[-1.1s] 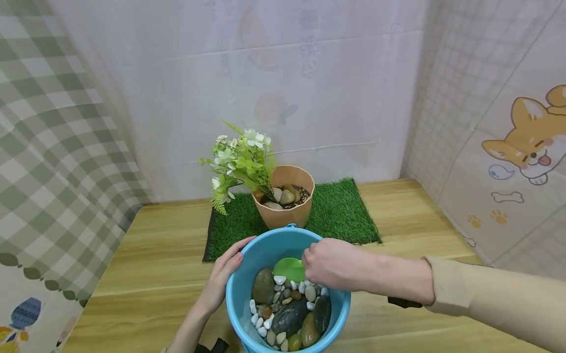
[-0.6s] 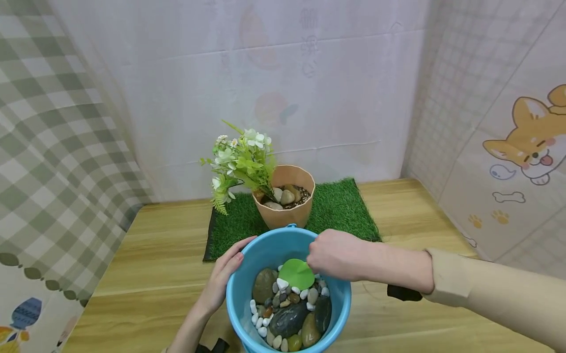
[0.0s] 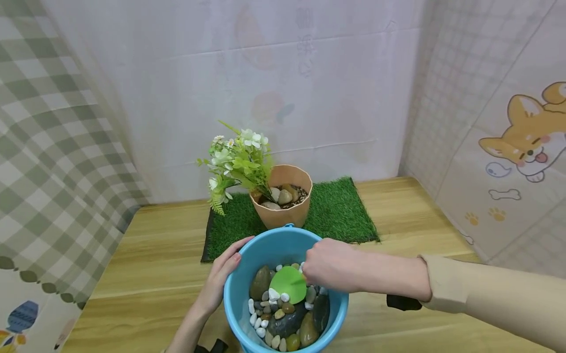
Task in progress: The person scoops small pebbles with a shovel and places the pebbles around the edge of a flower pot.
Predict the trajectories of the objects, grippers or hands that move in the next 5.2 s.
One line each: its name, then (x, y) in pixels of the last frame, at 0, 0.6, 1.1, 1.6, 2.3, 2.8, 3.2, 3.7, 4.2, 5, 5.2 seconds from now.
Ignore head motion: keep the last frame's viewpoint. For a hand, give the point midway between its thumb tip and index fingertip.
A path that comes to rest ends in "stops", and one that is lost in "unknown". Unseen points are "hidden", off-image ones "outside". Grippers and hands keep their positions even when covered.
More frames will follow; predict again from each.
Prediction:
green shovel with yellow handle: (291, 282) (285, 289) (282, 288) (282, 291) (279, 298) (284, 305) (282, 300) (283, 286) (289, 269) (311, 217) (316, 202)
scoopful of small white pebbles: hidden hidden hidden hidden (267, 316) (267, 323) (262, 317) (258, 299) (266, 279) (288, 218) (294, 201)
right hand: (311, 284) (302, 290) (303, 287) (301, 290) (301, 299) (303, 300) (299, 292) (303, 277) (314, 263) (335, 218) (338, 204)

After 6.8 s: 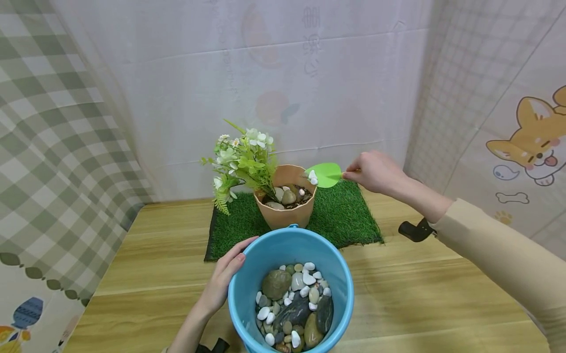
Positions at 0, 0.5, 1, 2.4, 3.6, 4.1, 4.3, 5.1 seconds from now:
green shovel with yellow handle: (327, 175) (325, 172) (322, 167) (297, 250) (287, 268) (290, 278) (283, 293) (285, 295)
large round olive-brown stone: (276, 284) (276, 284) (276, 284) (276, 284) (272, 290) (273, 298) (270, 305) (269, 305)
scoopful of small white pebbles: (312, 178) (303, 191) stops
right hand: (342, 178) (341, 178) (341, 176) (321, 252) (310, 264) (310, 279) (304, 292) (297, 294)

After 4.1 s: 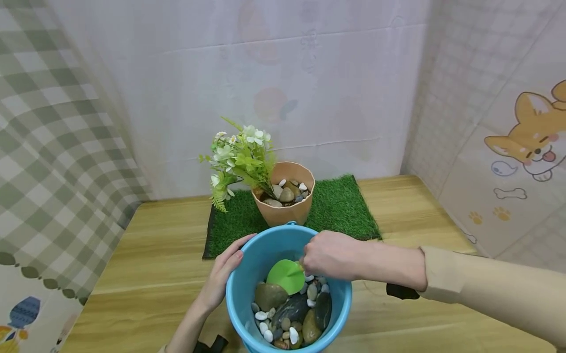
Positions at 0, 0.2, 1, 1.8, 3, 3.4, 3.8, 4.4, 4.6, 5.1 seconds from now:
green shovel with yellow handle: (288, 276) (281, 291) (283, 293) (286, 281) (307, 224) (313, 195) (307, 187) (300, 176) (305, 175) (319, 182)
large round olive-brown stone: (271, 296) (268, 303) (267, 303) (268, 290) (292, 226) (298, 194) (293, 188) (287, 195) stops
right hand: (308, 277) (302, 290) (295, 292) (304, 275) (331, 224) (333, 196) (323, 186) (318, 176) (323, 176) (341, 185)

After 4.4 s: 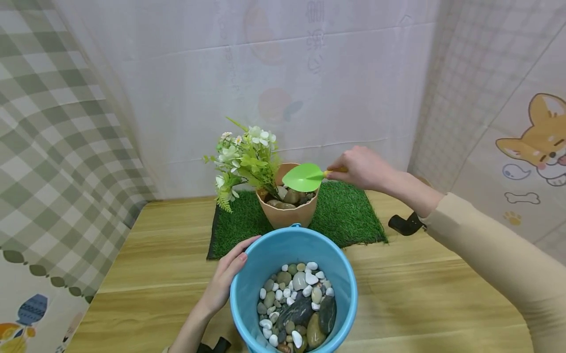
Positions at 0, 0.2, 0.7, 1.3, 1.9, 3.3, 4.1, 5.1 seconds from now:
green shovel with yellow handle: (305, 177) (311, 176) (325, 184) (351, 199) (375, 242) (380, 258) stops
right hand: (323, 177) (328, 177) (347, 187) (376, 204) (399, 248) (391, 299) (346, 211) (306, 178)

